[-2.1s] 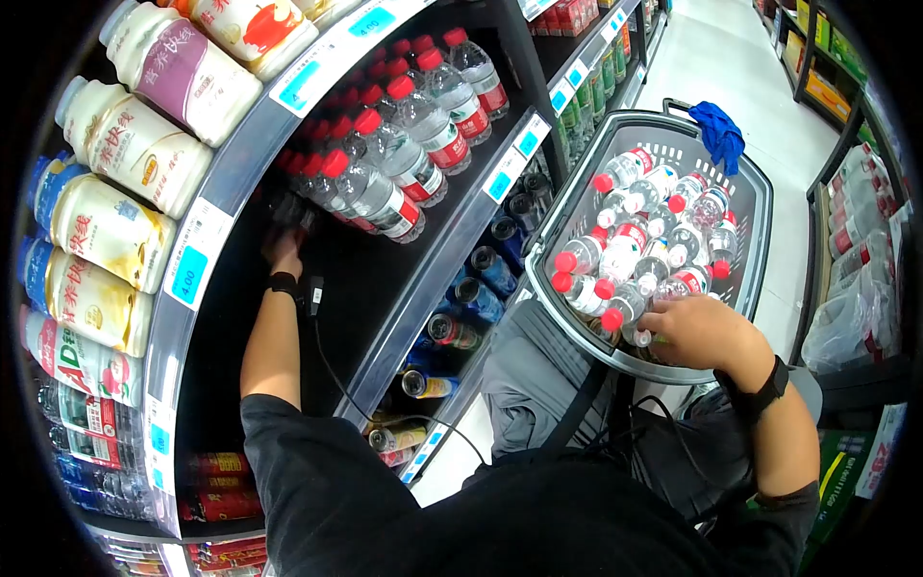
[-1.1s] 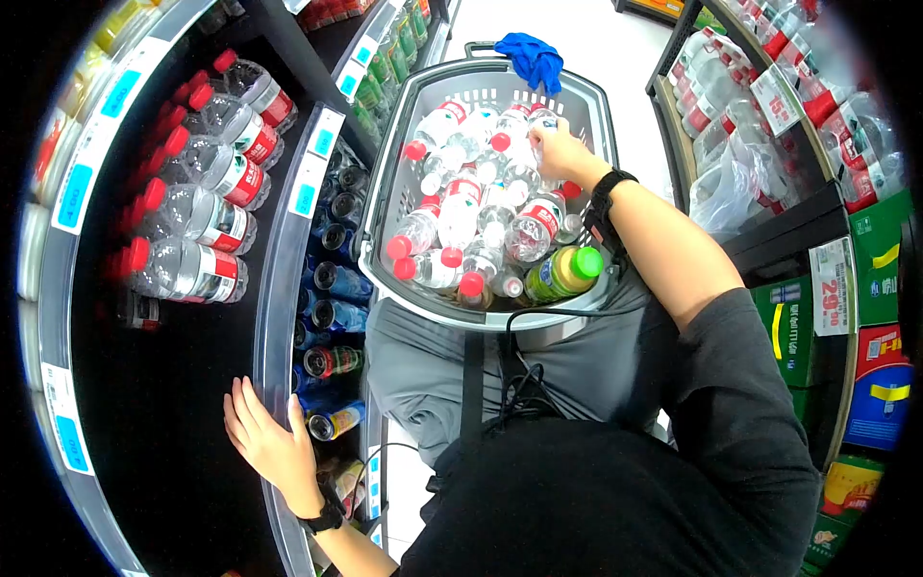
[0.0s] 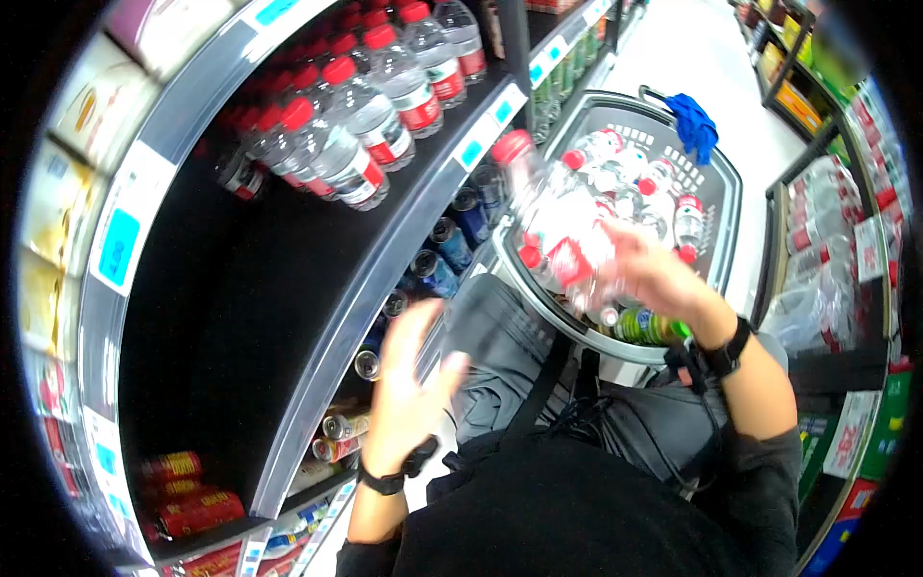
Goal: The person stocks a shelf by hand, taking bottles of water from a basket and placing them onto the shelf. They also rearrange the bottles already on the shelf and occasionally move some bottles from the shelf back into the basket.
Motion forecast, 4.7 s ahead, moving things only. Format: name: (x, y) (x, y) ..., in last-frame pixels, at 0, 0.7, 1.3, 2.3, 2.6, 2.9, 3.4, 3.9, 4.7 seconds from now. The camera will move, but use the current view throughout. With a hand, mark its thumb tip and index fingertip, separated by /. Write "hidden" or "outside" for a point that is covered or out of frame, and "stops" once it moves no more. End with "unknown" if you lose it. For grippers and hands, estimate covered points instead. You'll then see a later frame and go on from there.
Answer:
red-capped water bottle: (552, 219) (244, 281) (239, 200) (249, 178) stops
red-capped water bottle: (689, 228) (689, 228) (689, 228) (689, 228) (689, 228) (689, 228) (685, 217) (686, 218) (649, 172)
left hand: (456, 355)/(435, 300) (250, 277)/(269, 264) (261, 196)/(257, 196) (306, 236)/(302, 212) (338, 294)/(317, 265) (344, 294)/(317, 269) (347, 292)/(317, 268) (346, 294)/(319, 269) (410, 314)/(387, 279)
right hand: (602, 261)/(573, 233) (553, 369)/(533, 330) (573, 321)/(569, 308) (598, 253)/(593, 248) (642, 194)/(643, 190) (680, 197)/(677, 193) (686, 257)/(679, 210) (687, 256)/(677, 228) (685, 170)/(680, 143)

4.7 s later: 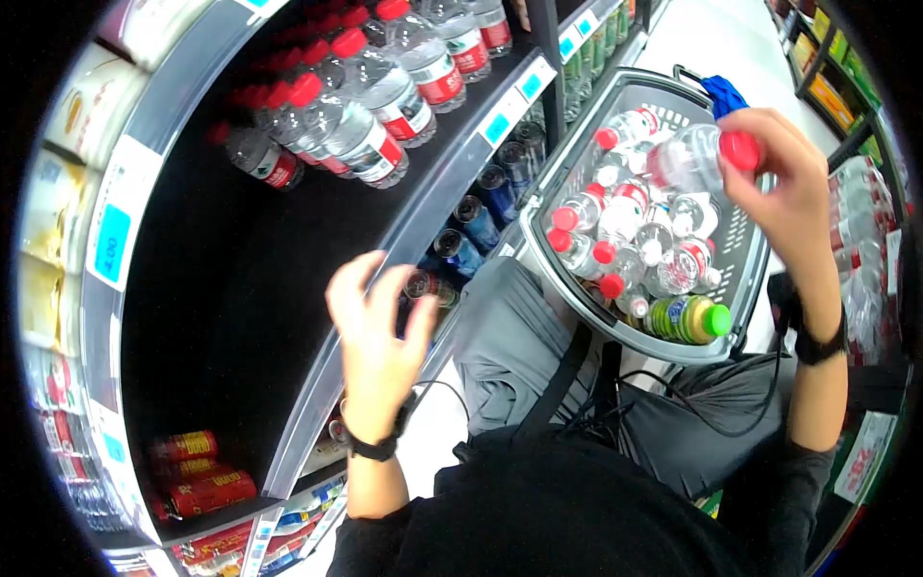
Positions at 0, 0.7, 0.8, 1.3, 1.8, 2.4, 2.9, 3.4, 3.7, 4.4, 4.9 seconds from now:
red-capped water bottle: (695, 157) (299, 266) (268, 241) (264, 176) (271, 162) (271, 162) (271, 162) (271, 162) (271, 162) (271, 162) hidden
red-capped water bottle: (695, 162) (695, 162) (695, 162) hidden hidden (702, 163) (720, 163) (571, 418) (473, 342) (280, 198) (296, 174)
left hand: (427, 301)/(402, 264) (346, 267)/(311, 231) (301, 239)/(279, 211) (286, 171)/(276, 169) (287, 193)/(269, 176) (370, 288)/(340, 249) (375, 292)/(341, 254) (554, 414)/(552, 345) (511, 344)/(471, 286) (300, 192)/(291, 185) (301, 188)/(285, 177)
right hand: (732, 158)/(728, 127) (658, 266)/(645, 237) (661, 248)/(652, 224) (685, 170)/(685, 161) (698, 155)/(696, 144) (687, 187)/(679, 166) (716, 124)/(733, 114) (586, 482)/(602, 441) (609, 403)/(614, 335) (655, 201)/(659, 169) (650, 186)/(652, 165)

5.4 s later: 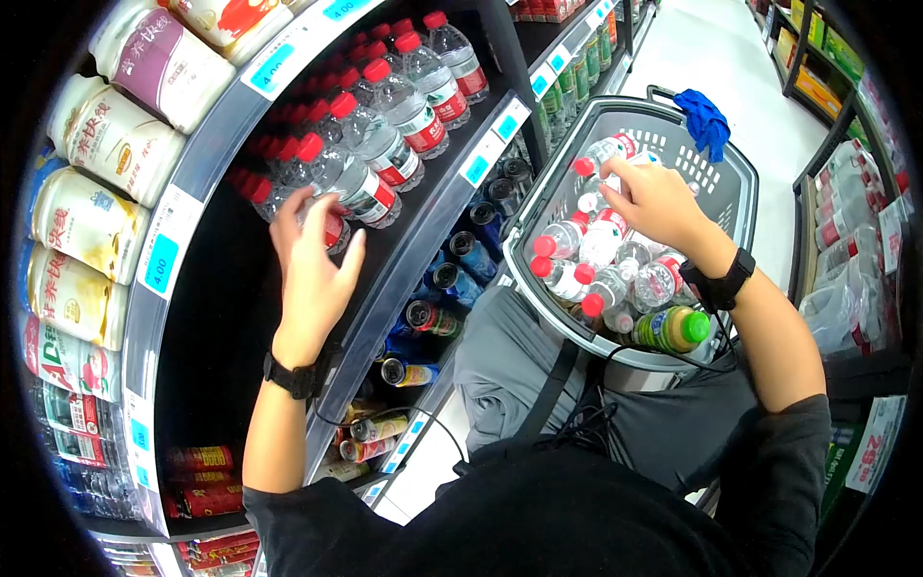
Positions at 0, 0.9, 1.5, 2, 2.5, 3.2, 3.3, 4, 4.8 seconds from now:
red-capped water bottle: (606, 153) (606, 153) (606, 153) (606, 153) (606, 153) (607, 158) (596, 166) (317, 262) (320, 230)
left hand: (354, 231)/(332, 191) (483, 79)/(476, 75) (490, 82)/(479, 81) (486, 85)/(476, 83) (541, 115)/(527, 106) (596, 167)/(589, 149) (593, 162)/(572, 141) (286, 216)/(264, 242) (329, 264)/(285, 224)
right hand: (606, 187)/(610, 173) (693, 231)/(705, 230) (694, 239)/(708, 242) (697, 241)/(709, 243) (686, 225)/(695, 227) (690, 222)/(698, 222) (679, 211)/(685, 211) (625, 183)/(628, 183) (625, 185)/(629, 184)

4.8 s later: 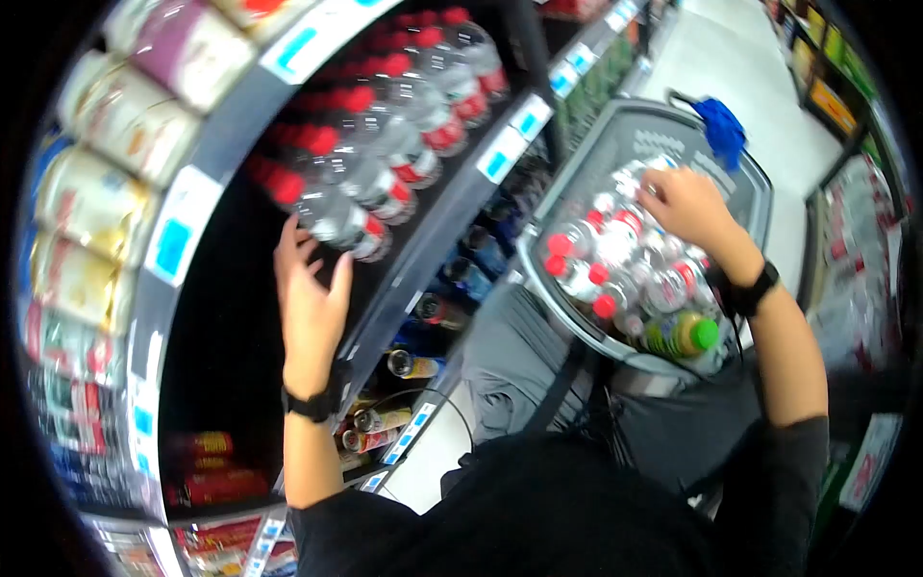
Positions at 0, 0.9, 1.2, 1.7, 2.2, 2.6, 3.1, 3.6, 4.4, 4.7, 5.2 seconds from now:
red-capped water bottle: (672, 284) (666, 285) (668, 265) (535, 290) (316, 319) (248, 273) (261, 223) (267, 213) stops
red-capped water bottle: (617, 293) (617, 293) (617, 293) (617, 293) (617, 293) (617, 293) (617, 293) (617, 293) (604, 306) (618, 292) (593, 326)
left hand: (346, 254)/(302, 212) (372, 284)/(360, 258) (366, 286)/(355, 262) (500, 379)/(510, 334) (282, 327)/(340, 313) (259, 258)/(258, 257) (284, 221)/(275, 218) (265, 226)/(267, 209) (466, 333)/(464, 327) (501, 343)/(501, 338) (587, 361)/(572, 293)
right hand: (644, 189)/(648, 189) (690, 290)/(660, 266) (689, 280)/(672, 244) (593, 324)/(586, 298) (556, 373)/(526, 392) (582, 321)/(560, 323) (627, 271)/(610, 260) (614, 244)/(615, 229) (612, 296)/(610, 290) (632, 297)/(624, 279) (615, 341)/(606, 295)

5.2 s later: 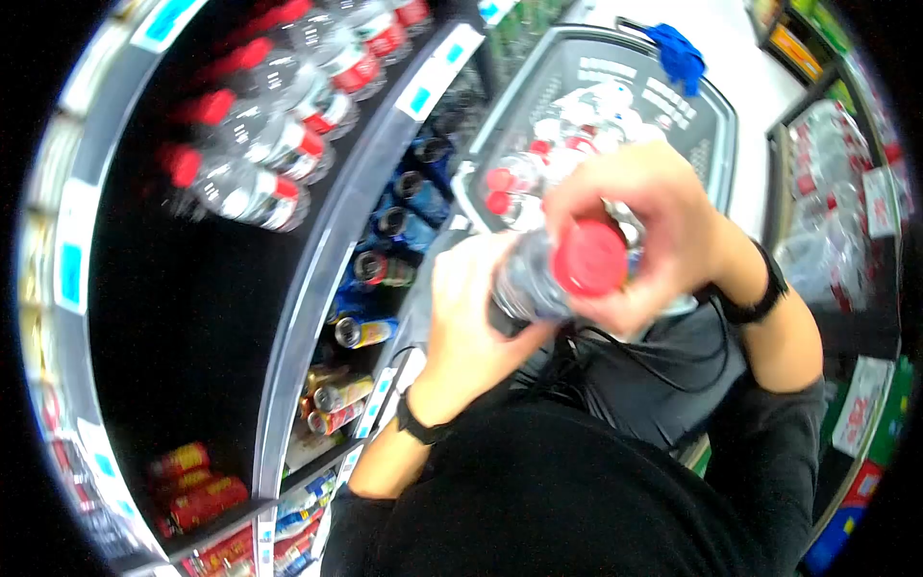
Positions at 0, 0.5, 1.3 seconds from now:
red-capped water bottle: (548, 274) (189, 323) (185, 212)
left hand: (546, 313)/(519, 236) (216, 317)/(181, 290) (192, 216)/(185, 209)
right hand: (579, 296)/(561, 238) (543, 292)/(515, 282) (547, 250)/(537, 241)

